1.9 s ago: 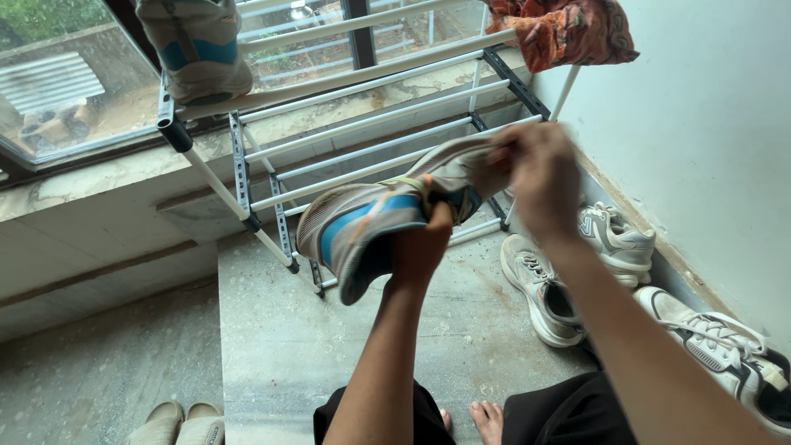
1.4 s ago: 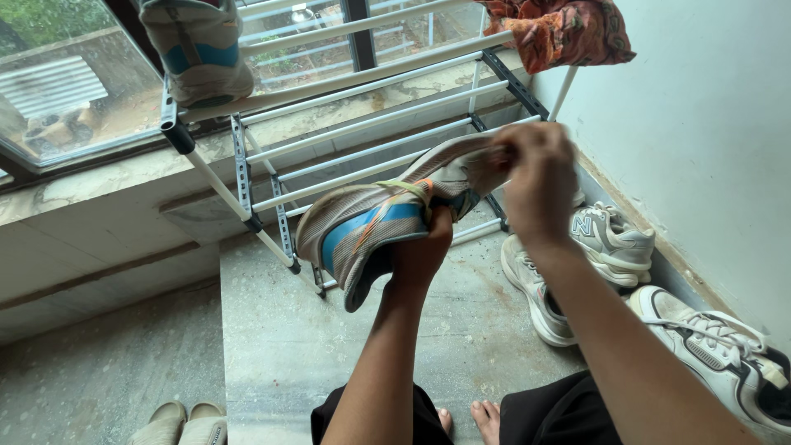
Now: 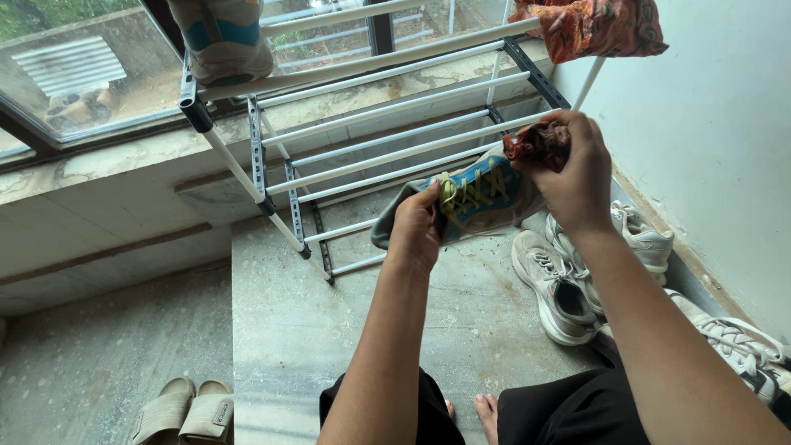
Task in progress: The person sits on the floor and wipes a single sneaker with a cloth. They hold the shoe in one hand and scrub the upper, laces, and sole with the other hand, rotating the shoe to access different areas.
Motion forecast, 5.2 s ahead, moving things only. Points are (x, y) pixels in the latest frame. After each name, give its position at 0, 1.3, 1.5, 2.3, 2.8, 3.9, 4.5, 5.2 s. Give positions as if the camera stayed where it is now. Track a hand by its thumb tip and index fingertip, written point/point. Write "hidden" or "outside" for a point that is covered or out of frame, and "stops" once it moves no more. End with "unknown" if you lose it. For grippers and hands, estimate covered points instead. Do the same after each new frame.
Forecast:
grey and blue sneaker with yellow-green laces: (472, 200) (443, 177) (460, 181) (470, 179) (452, 165) stops
small red-orange patterned cloth: (534, 145) (448, 197) (479, 152) (491, 143) (447, 229) (459, 193) (463, 196) (465, 208)
left hand: (433, 179)/(446, 185) (389, 182)/(438, 170) (408, 184)/(450, 168) (415, 187)/(462, 170) (389, 176)/(449, 163) (385, 184)/(440, 165) stops
right hand: (510, 159)/(537, 120) (453, 199)/(442, 184) (502, 157)/(489, 135) (509, 146)/(501, 130) (465, 234)/(443, 220) (468, 194)/(456, 184) (468, 195)/(458, 189) (461, 205)/(448, 201)

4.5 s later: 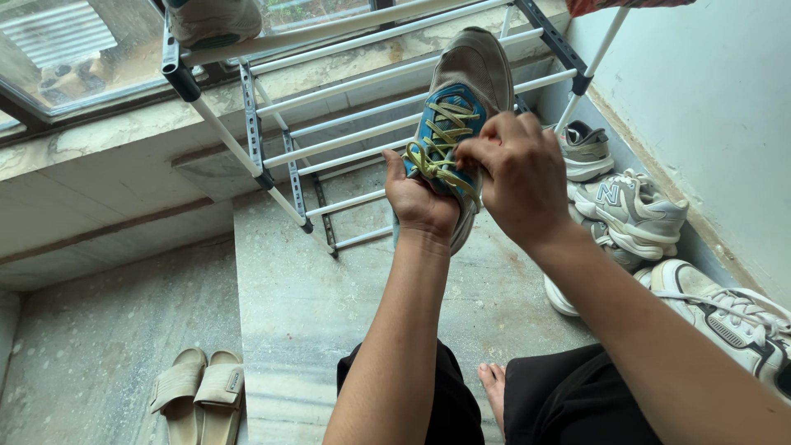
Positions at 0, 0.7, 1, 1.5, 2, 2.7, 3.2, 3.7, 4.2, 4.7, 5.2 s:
grey and blue sneaker with yellow-green laces: (454, 138) (457, 136) (458, 135) (455, 133) (484, 145) (466, 142) (474, 154) (461, 145) (470, 134) (463, 129) (457, 135)
small red-orange patterned cloth: (467, 161) (470, 175) (521, 131) (455, 164) (531, 107) (515, 112) (519, 107) (534, 123) (538, 103) (511, 110) (498, 130)
left hand: (381, 152)/(437, 131) (383, 148)/(441, 128) (385, 144)/(446, 125) (382, 147)/(454, 135) (416, 127)/(483, 125) (388, 135)/(462, 125) (405, 140)/(467, 137) (387, 145)/(447, 137) (388, 142)/(448, 128) (374, 142)/(441, 128) (370, 147)/(436, 131)
right hand: (472, 160)/(462, 154) (465, 172)/(451, 168) (514, 138)/(499, 129) (467, 166)/(451, 154) (556, 114)/(533, 87) (536, 114)/(512, 98) (506, 118)/(493, 116) (531, 133)/(512, 134) (528, 119)/(508, 113) (526, 115)/(503, 97) (507, 131)/(489, 123)

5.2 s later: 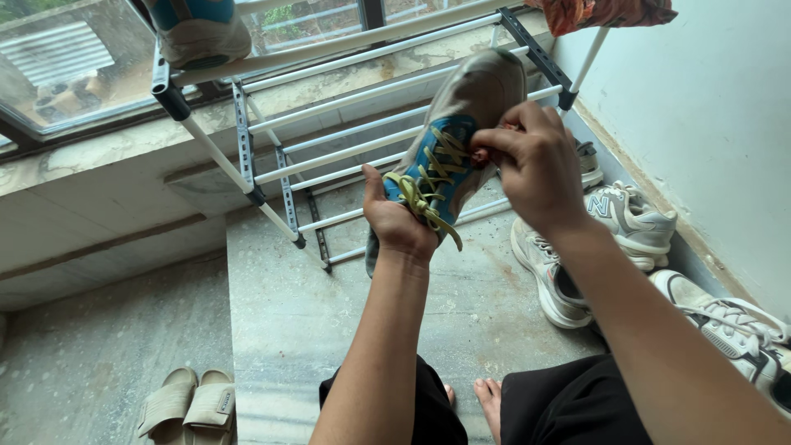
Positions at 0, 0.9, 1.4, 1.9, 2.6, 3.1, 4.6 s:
grey and blue sneaker with yellow-green laces: (447, 155) (450, 166) (440, 181) (449, 177) (443, 193) (435, 198) (454, 187)
small red-orange patterned cloth: (487, 151) (493, 152) (478, 173) (555, 130) (534, 131) (478, 170) (567, 121)
left hand: (362, 167)/(427, 151) (461, 172)/(463, 173) (481, 191)/(487, 204) (493, 196)/(491, 213) (481, 205)/(472, 206) (478, 210)/(472, 204) (493, 208)/(482, 196)
right hand: (495, 151)/(478, 144) (504, 141)/(489, 133) (476, 165)/(463, 160) (552, 111)/(554, 97) (548, 142)/(528, 118) (471, 165)/(464, 166) (577, 127)/(553, 111)

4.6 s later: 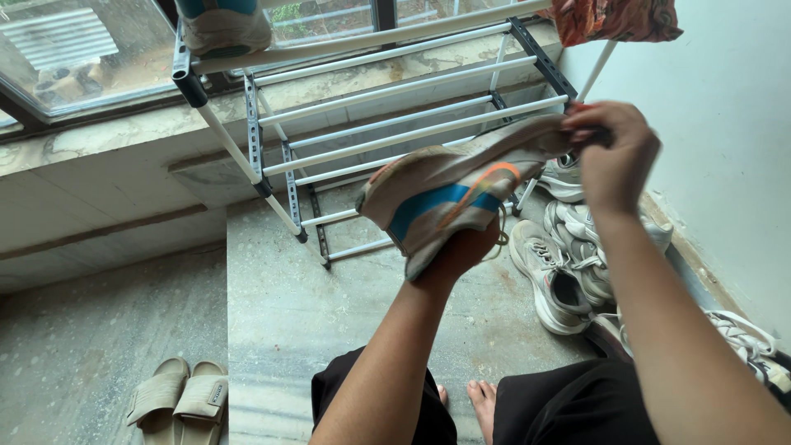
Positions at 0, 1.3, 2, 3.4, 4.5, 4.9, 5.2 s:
grey and blue sneaker with yellow-green laces: (463, 188) (505, 182) (423, 204) (419, 184) (474, 178) (446, 166) (454, 164)
small red-orange patterned cloth: (581, 129) (394, 181) (428, 180) (487, 148) (525, 166) (506, 162) (502, 164)
left hand: (502, 211)/(491, 199) (459, 192)/(443, 181) (485, 186)/(481, 175) (474, 181)/(470, 166) (380, 192)/(425, 182) (413, 163)/(424, 154) (413, 154)/(443, 154)
right hand: (590, 135)/(568, 117) (397, 195)/(393, 197) (446, 192)/(420, 195) (477, 199)/(466, 162) (526, 167)/(519, 173) (513, 168)/(534, 119) (494, 181)/(504, 153)

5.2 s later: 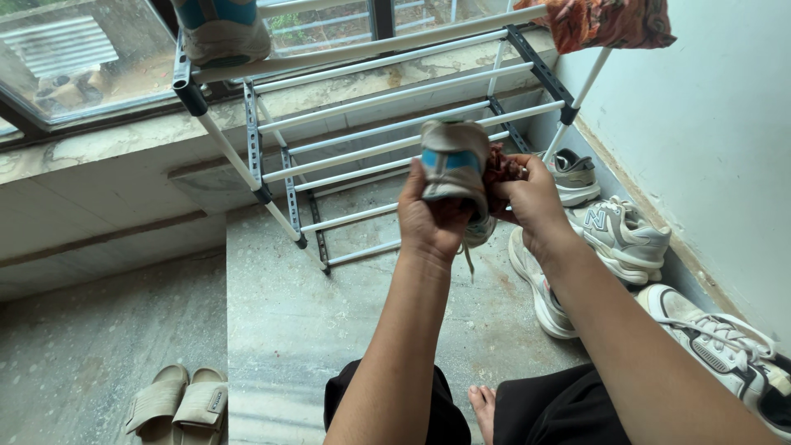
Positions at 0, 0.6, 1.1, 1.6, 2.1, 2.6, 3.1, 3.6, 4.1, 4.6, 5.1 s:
grey and blue sneaker with yellow-green laces: (455, 171) (458, 141) (474, 143) (472, 220) (406, 246) (473, 234) (456, 234) (444, 223) (428, 209) (448, 209) (438, 206)
small red-orange patterned cloth: (502, 171) (469, 154) (464, 168) (491, 160) (468, 186) (486, 189) (478, 196) (464, 198) (434, 202) (481, 182) (461, 175)
left hand: (415, 161)/(443, 160) (478, 190)/(485, 164) (440, 153)/(463, 169) (486, 170)/(488, 190) (445, 158)/(460, 176) (444, 164)/(456, 207) (440, 153)/(440, 201) (412, 154)/(421, 199) (385, 150)/(409, 192) (379, 152)/(396, 200) (372, 152)/(395, 200)
right hand: (495, 187)/(504, 160) (489, 180)/(470, 159) (462, 200)/(456, 177) (510, 171)/(485, 157) (482, 189)/(464, 175) (498, 202)/(474, 184) (485, 207)/(467, 186) (472, 212)/(458, 195) (456, 221)/(431, 212) (483, 198)/(472, 178) (483, 199)/(457, 180)

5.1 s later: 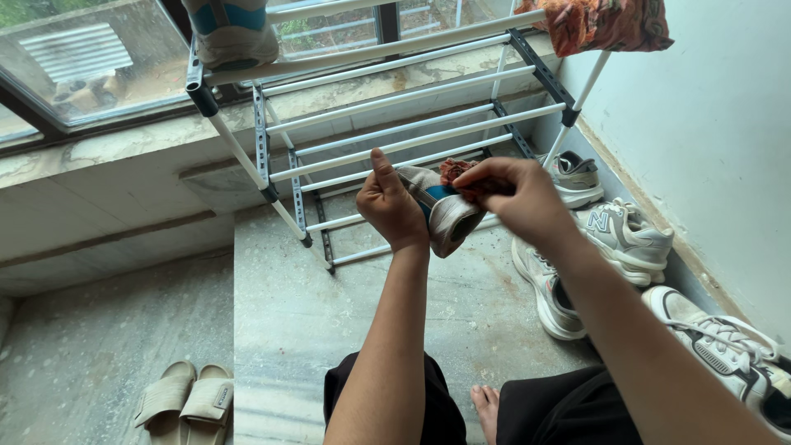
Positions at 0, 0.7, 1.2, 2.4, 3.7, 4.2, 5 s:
grey and blue sneaker with yellow-green laces: (440, 208) (442, 207) (443, 210) (504, 220) (475, 192) (486, 193) (506, 199)
small red-orange patterned cloth: (462, 177) (476, 165) (454, 171) (510, 211) (494, 218) (511, 191) (568, 143)
left hand: (376, 155)/(398, 201) (370, 158)/(398, 201) (381, 155)/(404, 199) (506, 239)/(465, 253) (467, 180)/(456, 215) (481, 181)/(471, 217) (499, 199)/(472, 234)
right hand: (485, 200)/(459, 182) (475, 178)/(461, 164) (476, 197)/(451, 187) (517, 229)/(501, 216) (485, 222)/(485, 210) (499, 197)/(504, 185) (566, 142)/(568, 133)

